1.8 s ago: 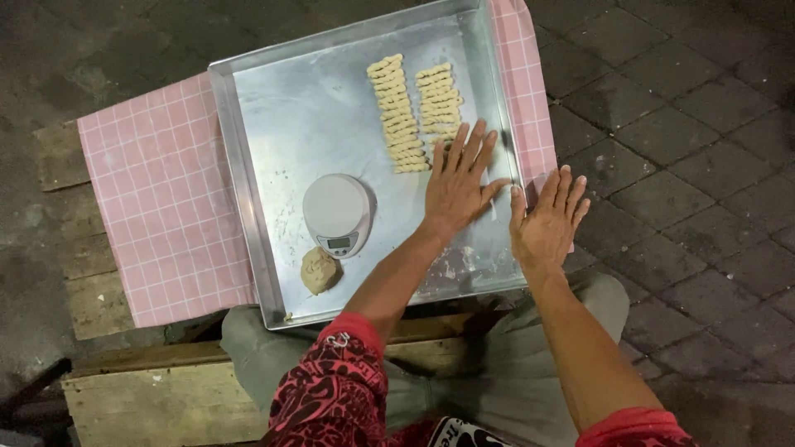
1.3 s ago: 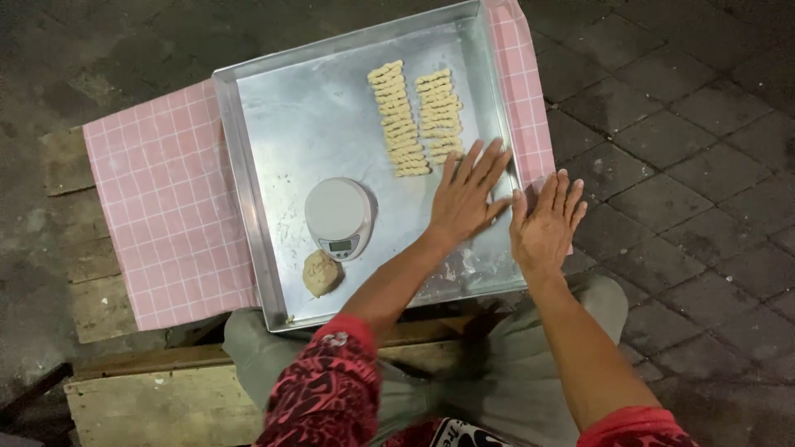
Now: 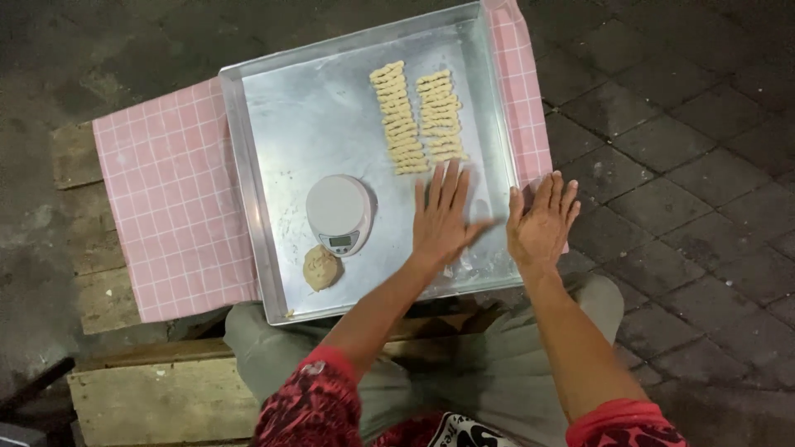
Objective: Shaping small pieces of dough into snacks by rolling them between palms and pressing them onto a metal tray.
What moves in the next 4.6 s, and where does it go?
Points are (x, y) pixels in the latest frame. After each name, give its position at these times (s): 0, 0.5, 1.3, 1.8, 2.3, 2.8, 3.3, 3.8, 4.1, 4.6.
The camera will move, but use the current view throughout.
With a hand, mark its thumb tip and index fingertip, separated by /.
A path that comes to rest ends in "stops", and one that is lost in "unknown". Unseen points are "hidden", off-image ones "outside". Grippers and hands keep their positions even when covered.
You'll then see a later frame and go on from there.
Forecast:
small dough strand: hidden hidden hidden (456, 234) (453, 228) (434, 239) (411, 253) (404, 273) (402, 277) (412, 286)
left hand: (494, 220)/(467, 168) (491, 228)/(471, 181) (485, 264)/(472, 214) (456, 246)/(443, 205) (453, 234)/(451, 230) (431, 274)/(437, 270) (396, 270)/(380, 247) (391, 277)/(399, 266) (394, 286)/(397, 273) (400, 289)/(411, 284)
right hand: (514, 190)/(546, 176) (512, 190)/(545, 177) (511, 191)/(544, 179) (515, 190)/(543, 178) (482, 236)/(489, 234) (439, 265)/(438, 260) (420, 252)/(424, 249) (422, 269)/(423, 262) (412, 279)/(418, 270) (414, 289)/(417, 277)

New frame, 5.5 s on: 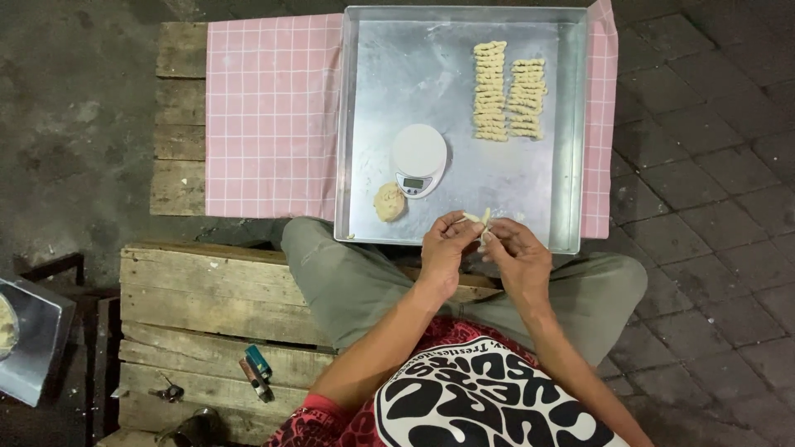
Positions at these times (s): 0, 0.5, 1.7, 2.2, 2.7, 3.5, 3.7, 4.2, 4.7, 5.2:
small dough strand: (482, 226) (482, 229) (480, 225) (483, 229) (487, 228) (470, 204) (483, 177) (493, 48) (491, 20) (490, 37)
left hand: (478, 225)/(466, 217) (478, 223)/(473, 214) (474, 220)/(471, 215) (470, 218)/(471, 210) (471, 223)/(468, 216) (472, 206)/(472, 201) (485, 179)/(487, 174) (500, 48)/(502, 45) (468, 47)/(485, 32) (471, 53)/(482, 30)
right hand: (486, 232)/(491, 221) (486, 235)/(491, 222) (484, 239)/(487, 218) (486, 238)/(490, 224) (494, 238)/(494, 223) (563, 186)/(606, 173) (555, 185)/(605, 177) (562, 183)/(601, 175) stops

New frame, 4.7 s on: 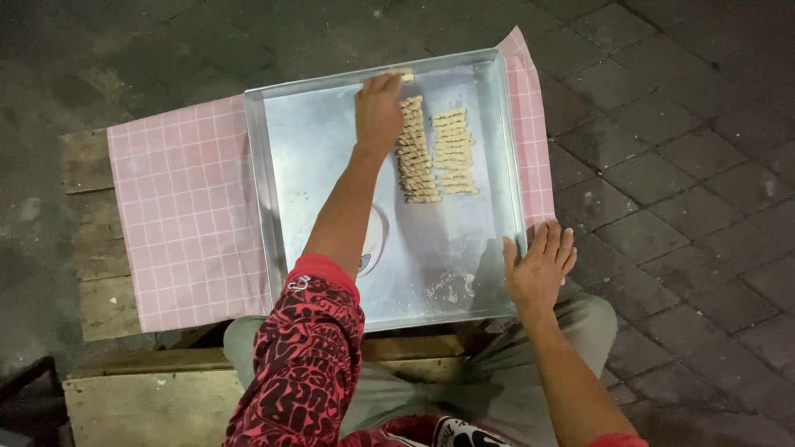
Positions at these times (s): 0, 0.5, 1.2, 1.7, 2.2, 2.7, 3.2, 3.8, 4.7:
small dough strand: (401, 76) (405, 92) (400, 97) stops
large dough lump: (331, 287) (331, 287) (331, 287) (329, 281) (345, 308) (377, 312) (313, 298) stops
small dough piece: hidden hidden hidden hidden hidden hidden (414, 290) (429, 309) (406, 322)
left hand: (385, 104)/(398, 87) (389, 109)/(395, 85) (341, 155)/(336, 127) (352, 296)/(312, 266) (357, 310)/(342, 295) (383, 316)/(374, 304) (326, 307)/(306, 284) (364, 257)/(364, 250) (405, 322)/(403, 312)
right hand: (508, 241)/(544, 224) (506, 238)/(542, 224) (506, 240)/(542, 227) (508, 238)/(538, 227) (463, 269)/(487, 240) (388, 308)/(393, 289) (414, 297)/(420, 279) (426, 308)/(430, 298) (410, 332)/(417, 319)

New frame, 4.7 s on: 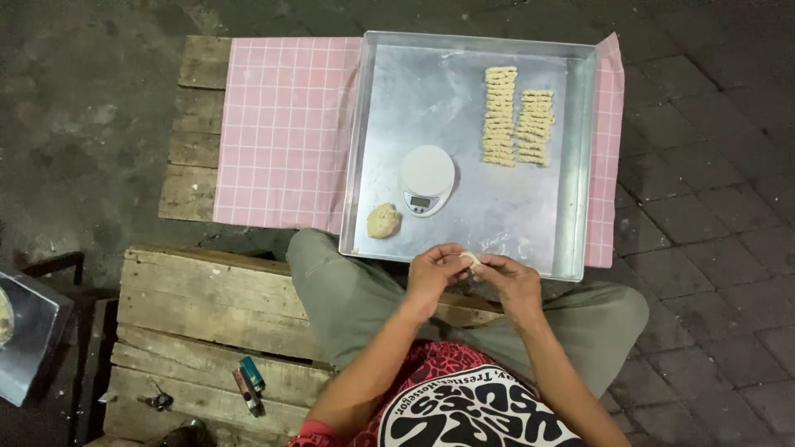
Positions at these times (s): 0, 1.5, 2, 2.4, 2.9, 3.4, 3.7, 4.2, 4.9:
small dough piece: (470, 260) (477, 256) (480, 250) (480, 258) (480, 263) (469, 263) (470, 259) (472, 250) (476, 237)
left hand: (469, 260)/(466, 253) (469, 250)/(469, 246) (478, 251)/(477, 245) (472, 256)/(473, 252) (381, 220)/(383, 219) (465, 248)/(476, 248) (488, 268)/(498, 258) (472, 231)/(495, 236) (462, 209)/(490, 203)
right hand: (474, 267)/(480, 259) (482, 261)/(485, 247) (480, 261)/(487, 245) (479, 263)/(486, 250) (480, 265)/(483, 255) (464, 267)/(469, 258) (504, 239)/(501, 202) (462, 262)/(467, 203) (474, 249)/(484, 224)

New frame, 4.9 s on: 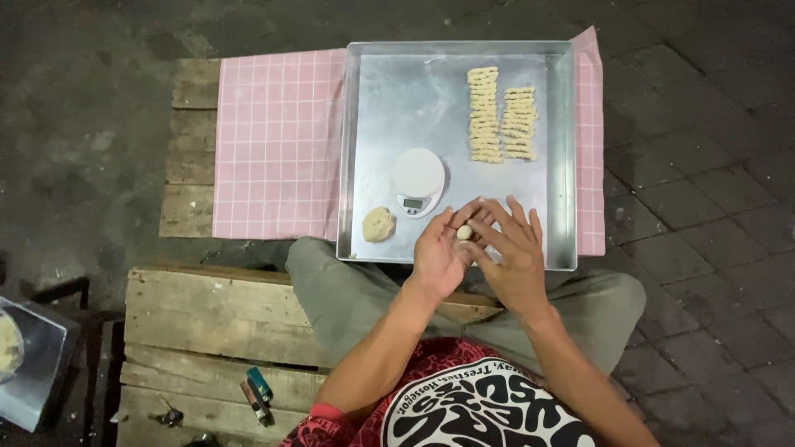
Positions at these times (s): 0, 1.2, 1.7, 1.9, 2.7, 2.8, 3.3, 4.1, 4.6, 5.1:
left hand: (450, 207)/(477, 199) (544, 217)/(537, 178) (542, 238)/(533, 192) (556, 213)/(541, 169) (556, 203)/(542, 160) (558, 228)/(548, 184) (559, 220)/(546, 174) (552, 199)/(544, 159) (556, 214)/(548, 173) (558, 232)/(560, 188)
right hand: (464, 244)/(472, 219) (560, 200)/(598, 194) (561, 203)/(601, 197) (562, 203)/(604, 198) (562, 204)/(604, 200) (562, 202)/(604, 200) (564, 199)/(605, 198) (568, 201)/(606, 199) stops

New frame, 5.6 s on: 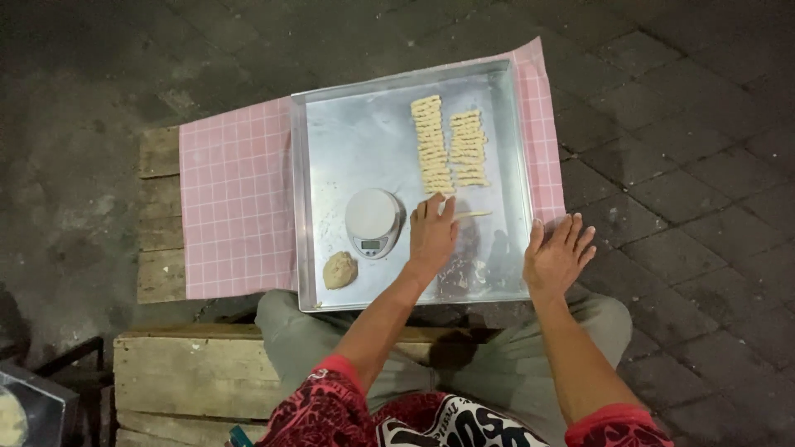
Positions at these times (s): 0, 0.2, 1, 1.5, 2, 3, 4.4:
small dough piece: (467, 215) (467, 214) (442, 290) (433, 296) (436, 295) (438, 293) (430, 292)
left hand: (456, 221)/(451, 199) (455, 219)/(453, 212) (432, 299)/(433, 287) (424, 293)/(424, 282) (424, 290)/(419, 277) (435, 293)/(433, 287) (429, 286)/(429, 286)
right hand: (535, 222)/(567, 217) (538, 222)/(567, 216) (452, 287)/(458, 281) (445, 300)/(448, 292) (439, 301)/(444, 294) (438, 294)/(444, 288) (432, 301)/(437, 284)

